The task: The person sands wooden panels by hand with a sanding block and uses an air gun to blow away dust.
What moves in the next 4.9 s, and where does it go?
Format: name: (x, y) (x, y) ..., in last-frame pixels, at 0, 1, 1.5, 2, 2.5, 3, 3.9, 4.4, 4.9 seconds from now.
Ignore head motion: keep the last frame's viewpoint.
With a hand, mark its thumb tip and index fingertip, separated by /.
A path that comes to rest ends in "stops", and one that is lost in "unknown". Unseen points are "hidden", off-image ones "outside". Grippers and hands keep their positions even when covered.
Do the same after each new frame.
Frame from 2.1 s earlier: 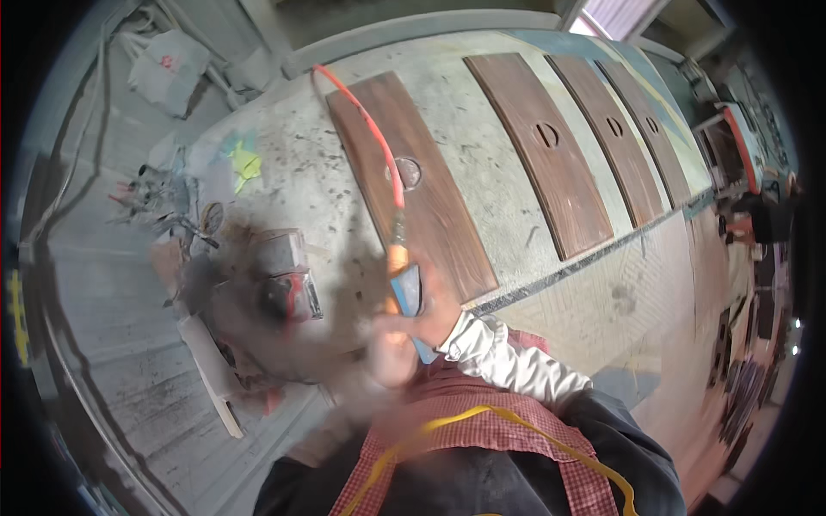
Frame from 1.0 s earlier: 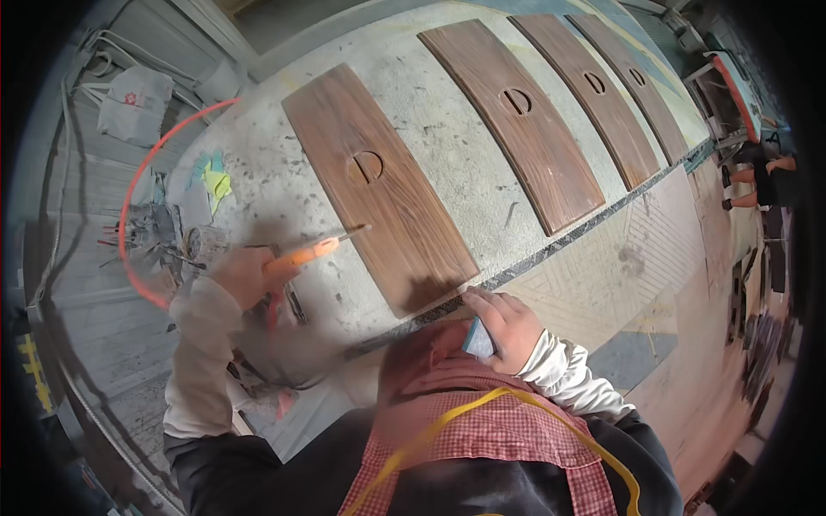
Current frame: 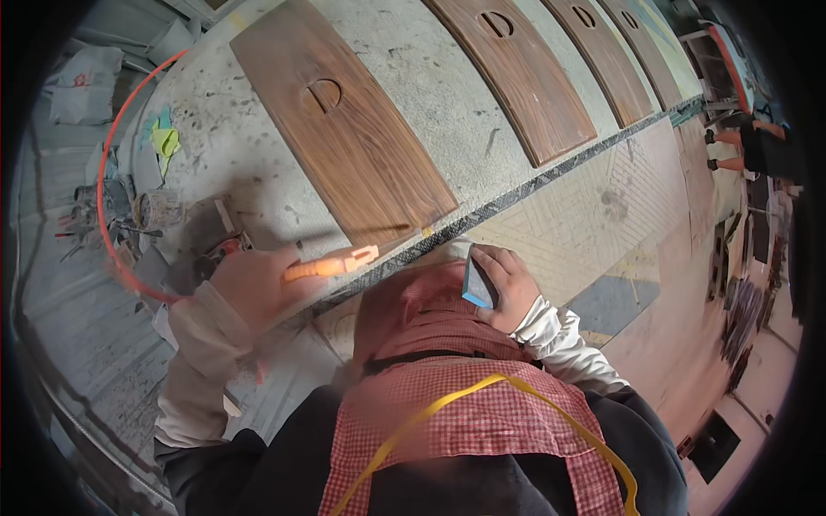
orange air gun: (310, 270) (231, 172) stops
blue sanding block: (479, 281) (488, 275) (499, 244) (413, 229) (444, 206) (380, 252) (404, 231) (371, 290) (507, 242)
left hand: (317, 286)/(290, 278) (323, 242)/(351, 189) (375, 228)/(422, 169) (403, 201)/(431, 153) (403, 199)/(430, 151) (402, 193)/(430, 148) unknown
right hand: (480, 306)/(476, 251) (480, 299)/(493, 247) (480, 261)/(512, 223) (394, 238)/(437, 218) (427, 212)/(460, 201) (373, 263)/(398, 240) (397, 236)/(421, 221) (367, 301)/(382, 277) (496, 242)/(514, 213)

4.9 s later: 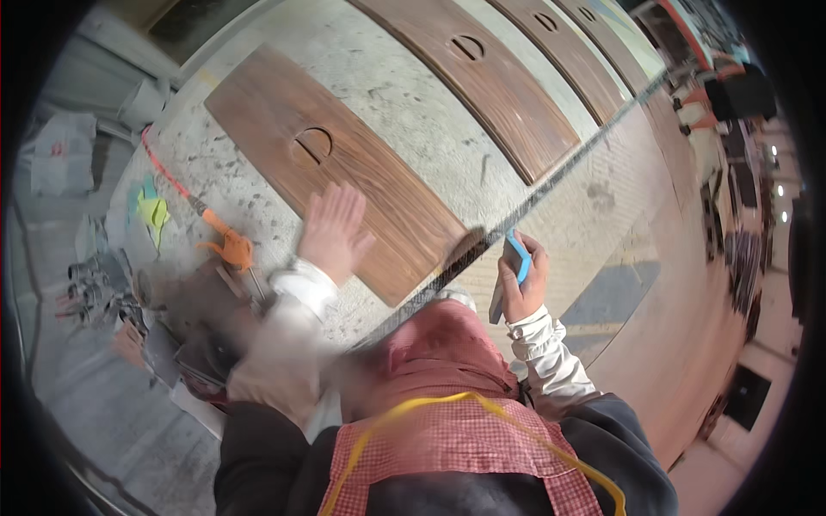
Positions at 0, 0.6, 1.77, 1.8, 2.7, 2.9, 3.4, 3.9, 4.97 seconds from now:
blue sanding block: (514, 264) (495, 188) (280, 88) (290, 97) (453, 215) (406, 168) (354, 116) (287, 62) (273, 48)
left hand: (369, 233)/(358, 192) (433, 220)/(431, 191) (302, 154)/(269, 140) (299, 156)/(267, 142) (277, 144)/(252, 130) (280, 141)/(255, 127) (298, 154)/(268, 137) (302, 162)/(270, 144) (313, 154)/(281, 136)
right hand: (502, 267)/(515, 234) (492, 205)/(490, 159) (284, 93)/(284, 67) (294, 106)/(292, 78) (447, 223)/(444, 216) (407, 178)/(405, 170) (347, 124)/(347, 115) (277, 70)/(284, 64) (270, 65)/(266, 65)

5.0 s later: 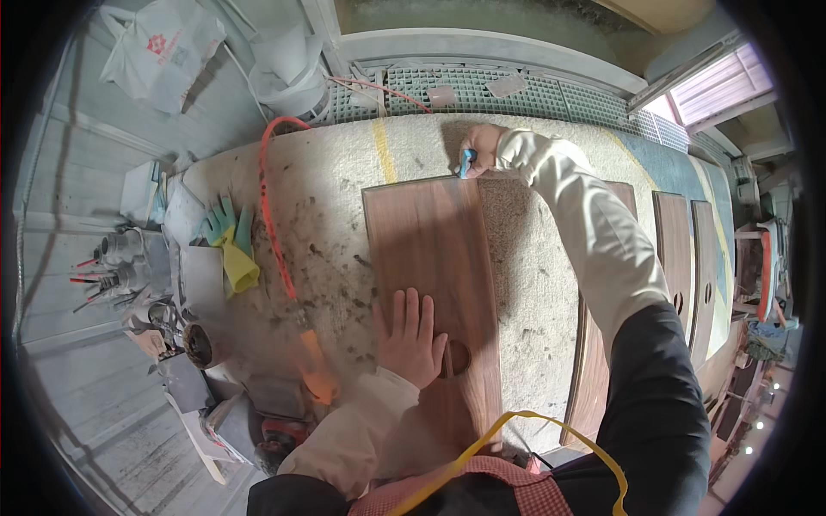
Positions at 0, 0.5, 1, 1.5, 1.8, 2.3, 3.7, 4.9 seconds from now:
blue sanding block: (466, 161) (467, 163) (462, 383) (350, 323) (358, 286) (340, 195) (428, 470) (431, 471)
left hand: (439, 339)/(423, 299) (422, 334)/(404, 298) (415, 374)/(437, 346) (364, 318)/(358, 307) (369, 280)/(364, 280) (353, 202)/(349, 204) (418, 472)/(427, 466) (439, 470)/(438, 464)
right hand: (451, 180)/(446, 172) (455, 164)/(456, 154) (453, 397)/(483, 356) (449, 316)/(467, 286) (450, 302)/(473, 269) (447, 306)/(469, 271) (484, 415)/(501, 397) (512, 441)/(521, 422)

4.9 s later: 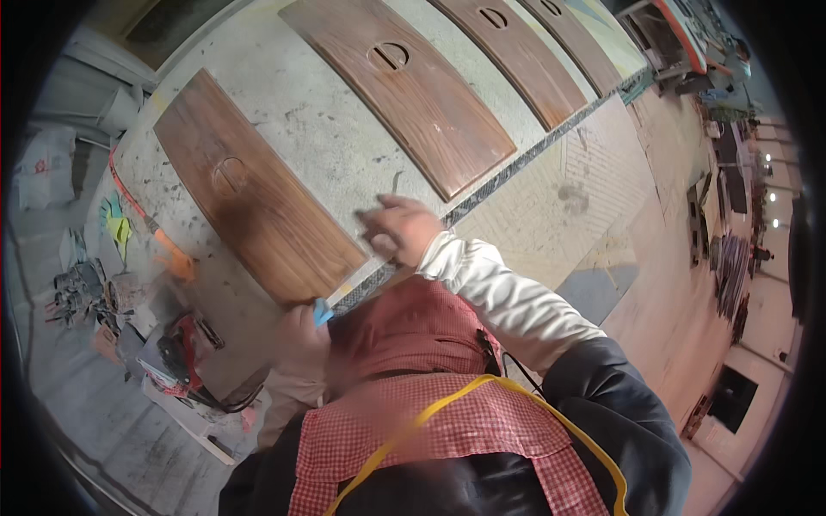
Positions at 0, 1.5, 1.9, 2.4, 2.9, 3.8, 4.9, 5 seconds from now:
blue sanding block: (321, 312) (313, 88) (276, 47) (427, 212) (515, 158) (506, 190) (519, 151) (516, 151)
left hand: (329, 308)/(325, 301) (320, 81)/(315, 93) (286, 44)/(280, 55) (438, 201)/(428, 216) (508, 181)/(502, 143) (415, 108)/(397, 78) (426, 111)/(405, 80) (427, 114)/(405, 83)
right hand: (384, 233)/(375, 204) (402, 81)/(408, 50) (407, 86)/(411, 53) (398, 69)/(404, 43) (504, 157)/(503, 146) (502, 176)/(501, 178) (514, 155)/(517, 155) (512, 155)/(506, 148)

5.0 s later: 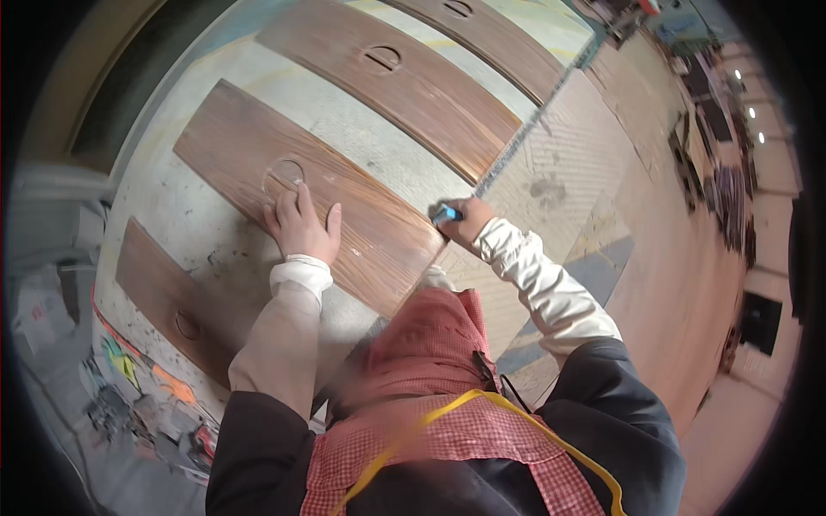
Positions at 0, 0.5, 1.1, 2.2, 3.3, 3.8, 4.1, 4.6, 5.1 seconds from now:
blue sanding block: (445, 214) (332, 186) (280, 108) hidden hidden (436, 258) stops
left hand: (337, 210)/(303, 186) (316, 211)/(273, 197) (285, 198)/(241, 202) (286, 197)/(245, 196) (301, 206)/(262, 196) (313, 213)/(271, 202) stops
right hand: (440, 223)/(436, 210) (342, 188)/(344, 177) (274, 116)/(277, 108) (367, 214)/(349, 171) (448, 265)/(436, 213) (442, 270)/(438, 211) (440, 268)/(441, 208) (439, 270)/(436, 210) (437, 269)/(434, 209)

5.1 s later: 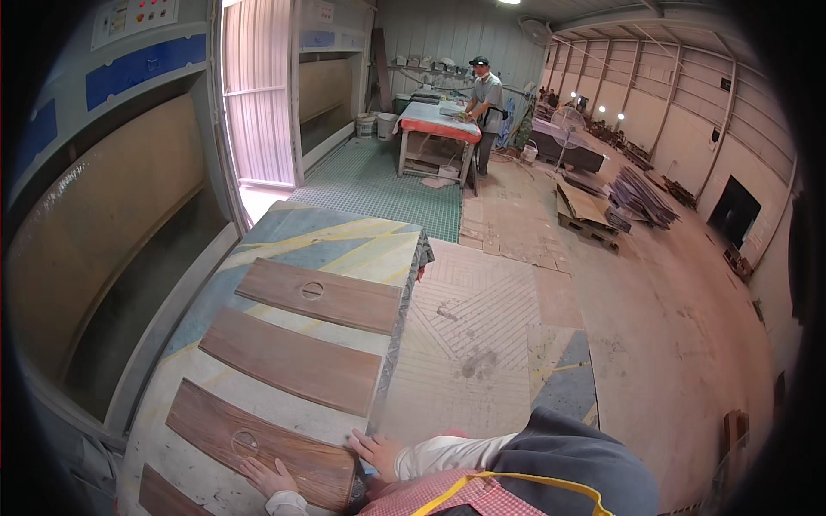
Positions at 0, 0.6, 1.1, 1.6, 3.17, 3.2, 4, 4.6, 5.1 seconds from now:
blue sanding block: (366, 467) (367, 468) (366, 470) (369, 472) (289, 457) (278, 453) (267, 446) (216, 435) (183, 424)
left hand: (278, 463)/(247, 460) (278, 463)/(247, 460) (274, 467)/(245, 461) (273, 466)/(245, 461) (249, 452)/(217, 453) (251, 454)/(219, 456) (253, 456)/(221, 468) (260, 459)/(229, 470) (259, 468)/(232, 477)
right hand: (376, 474)/(349, 438) (375, 474)/(351, 439) (380, 477)/(353, 444) (383, 479)/(356, 444) (292, 466)/(277, 432) (278, 460)/(263, 426) (264, 456)/(249, 414) (167, 426)/(160, 397) (191, 464)/(173, 442)

